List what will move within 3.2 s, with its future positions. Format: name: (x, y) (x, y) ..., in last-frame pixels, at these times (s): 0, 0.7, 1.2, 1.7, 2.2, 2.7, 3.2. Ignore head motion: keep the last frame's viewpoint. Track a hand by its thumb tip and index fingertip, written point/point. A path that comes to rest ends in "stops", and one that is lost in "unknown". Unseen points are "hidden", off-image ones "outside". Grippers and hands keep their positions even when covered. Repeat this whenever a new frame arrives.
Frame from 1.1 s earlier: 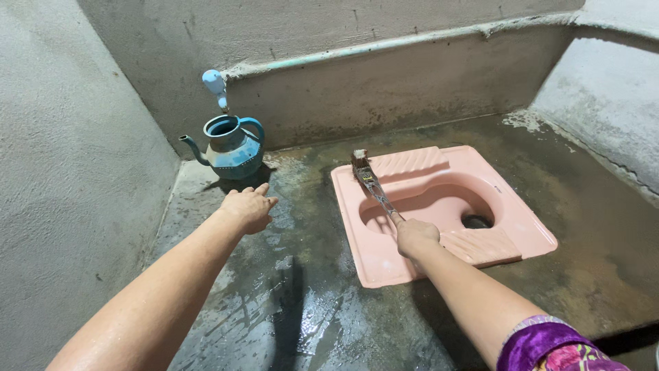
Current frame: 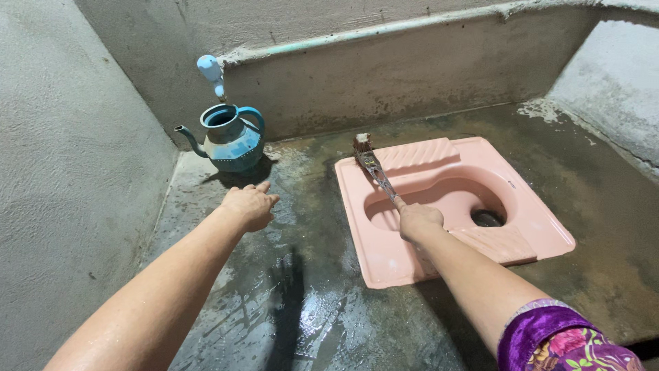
worn long-handled toilet brush: (377, 172) (370, 173) (368, 175) (356, 182) (357, 180) (358, 169) (353, 180)
right hand: (415, 223)/(398, 194) (403, 226)/(388, 195) (399, 225)/(384, 196) (393, 231)/(374, 201) (398, 230)/(376, 197) (382, 220)/(377, 187) (387, 232)/(370, 202)

